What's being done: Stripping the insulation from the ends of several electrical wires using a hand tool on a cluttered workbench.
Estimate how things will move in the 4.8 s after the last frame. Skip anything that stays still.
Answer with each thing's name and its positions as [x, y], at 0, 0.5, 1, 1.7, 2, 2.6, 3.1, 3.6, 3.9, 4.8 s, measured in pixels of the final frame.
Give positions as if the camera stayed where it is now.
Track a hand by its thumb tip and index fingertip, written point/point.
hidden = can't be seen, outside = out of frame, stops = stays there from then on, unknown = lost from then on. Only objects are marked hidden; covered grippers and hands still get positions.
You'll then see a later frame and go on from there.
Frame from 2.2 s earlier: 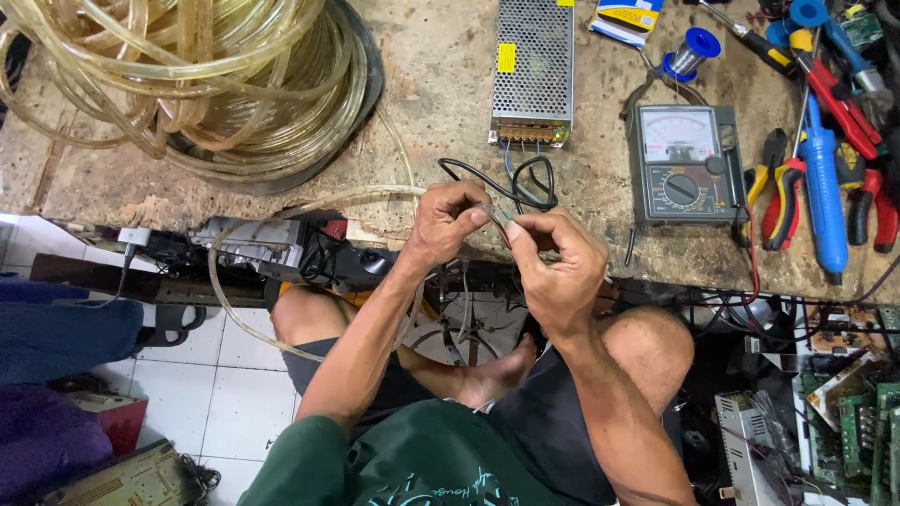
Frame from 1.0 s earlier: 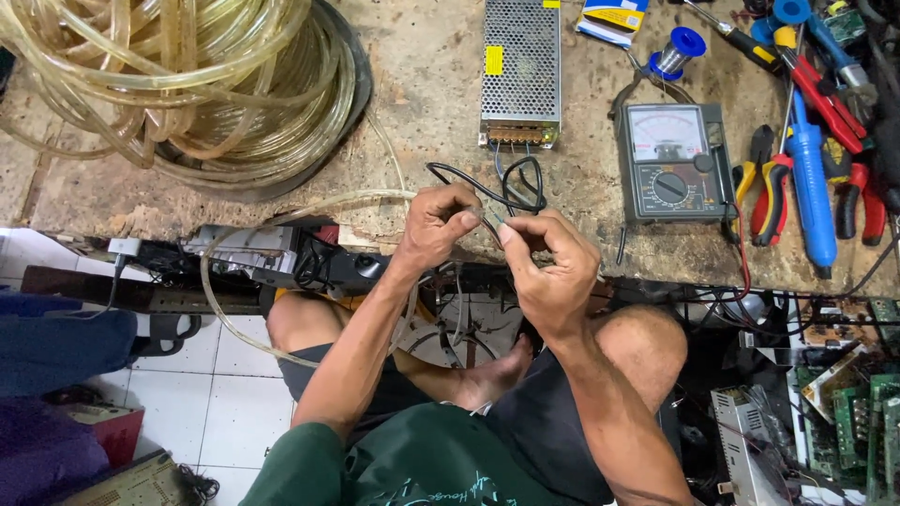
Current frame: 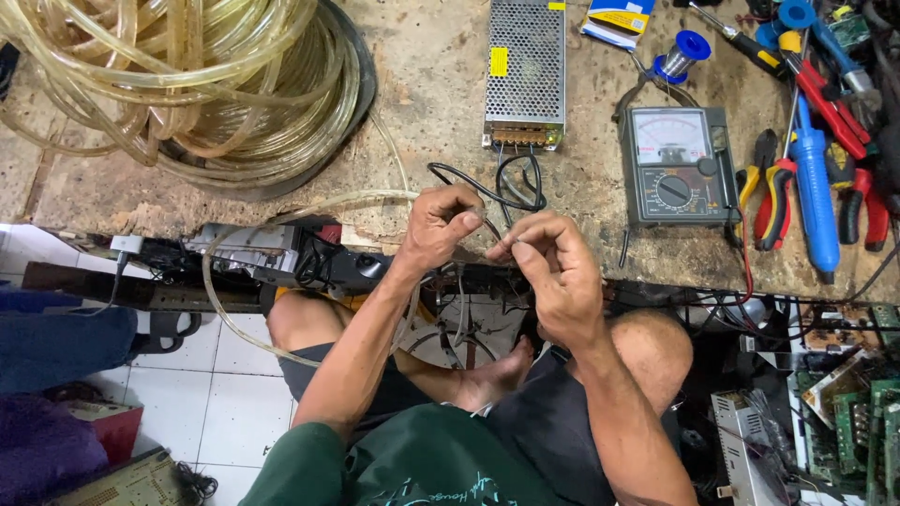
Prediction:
left hand: [486, 212]/[482, 222] [473, 205]/[482, 217] [482, 205]/[487, 215] [479, 222]/[489, 207] [487, 229]/[493, 209] [489, 231]/[491, 214] [483, 223]/[491, 213] stops
right hand: [522, 240]/[520, 240] [541, 266]/[544, 260] [511, 226]/[513, 229] [500, 225]/[504, 231] stops

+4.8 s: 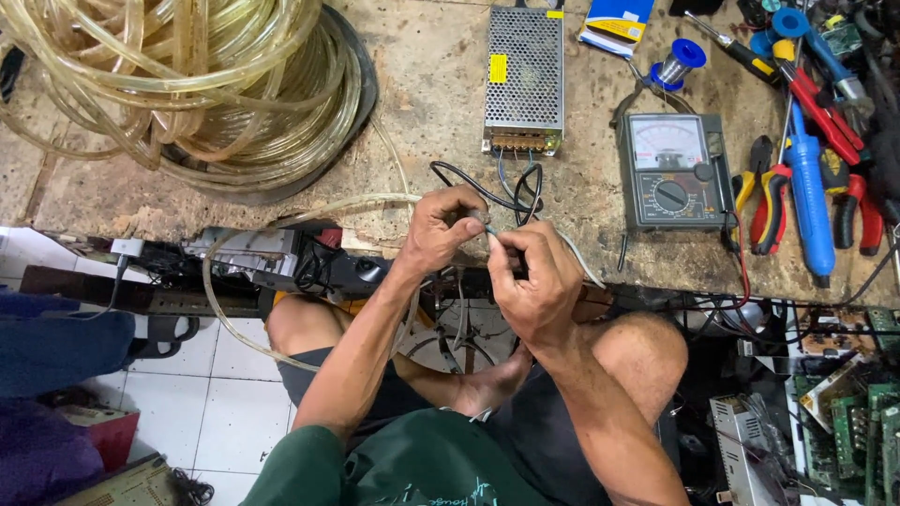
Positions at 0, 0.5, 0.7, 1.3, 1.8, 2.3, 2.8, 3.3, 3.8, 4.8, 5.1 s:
right hand: [496, 233]/[500, 240] [520, 229]/[534, 209] [517, 228]/[549, 201] [495, 229]/[500, 224] [502, 224]/[497, 220] stops

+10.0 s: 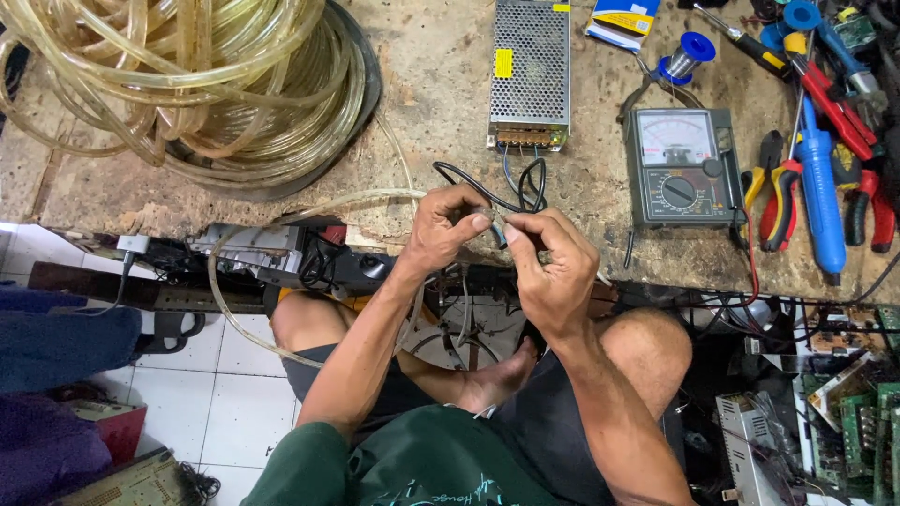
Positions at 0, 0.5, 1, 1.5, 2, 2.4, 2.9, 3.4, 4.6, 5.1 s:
clear yellowish rope light tube: [232, 233] [233, 233] [234, 232] [232, 233] [233, 233] [235, 232] [231, 233] [228, 234] [201, 228] [214, 227]
black two-wire cable: [515, 208] [516, 207] [516, 207] [515, 208] [514, 208] [514, 207] [513, 208] [512, 203] hidden [515, 49]
left hand: [492, 217]/[491, 218] [489, 217]/[488, 218] [491, 218]/[489, 218] [492, 219]/[491, 219] [492, 220]/[491, 219] [492, 219]/[491, 217] [492, 219]/[489, 219] [490, 224]/[486, 218] [454, 203]/[463, 206] [464, 210]/[469, 214]
right hand: [510, 220]/[505, 219] [512, 218]/[507, 218] [511, 219]/[506, 220] [511, 221]/[505, 221] [511, 221]/[504, 222] [513, 219]/[505, 221] [510, 220]/[503, 220] [554, 223]/[550, 217] unknown

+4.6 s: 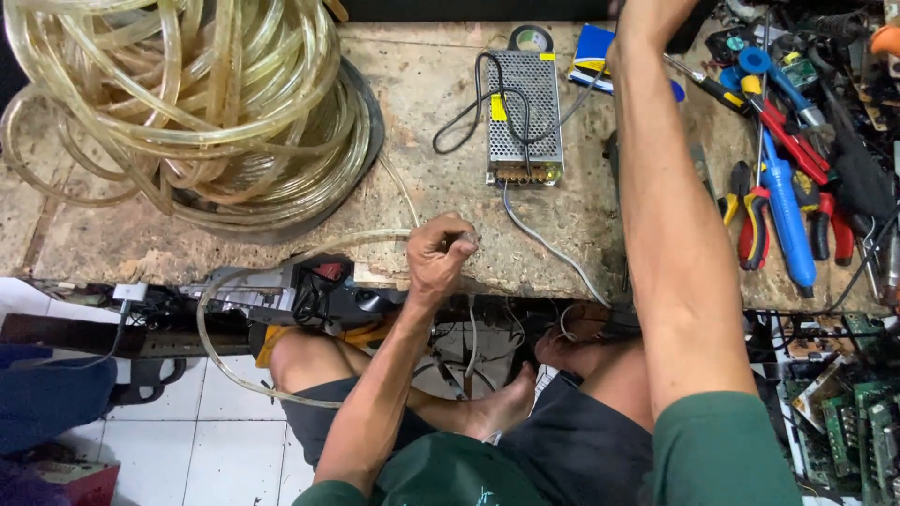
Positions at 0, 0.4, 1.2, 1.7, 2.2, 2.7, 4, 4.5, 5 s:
clear yellowish rope light tube: [221, 280] [235, 279] [256, 277] [241, 297] [239, 292] [256, 280] [274, 283] [188, 333] [208, 359]
grey power cord with plug: [560, 256] [560, 256] [560, 256] [575, 332] [561, 285] [551, 250] stops
left hand: [469, 242]/[474, 244] [478, 249]/[480, 251] [477, 247]/[477, 244] [469, 252]/[473, 246] [473, 249]/[477, 245] [483, 249]/[484, 244] [311, 384]/[274, 378] [149, 417]/[130, 406] unknown

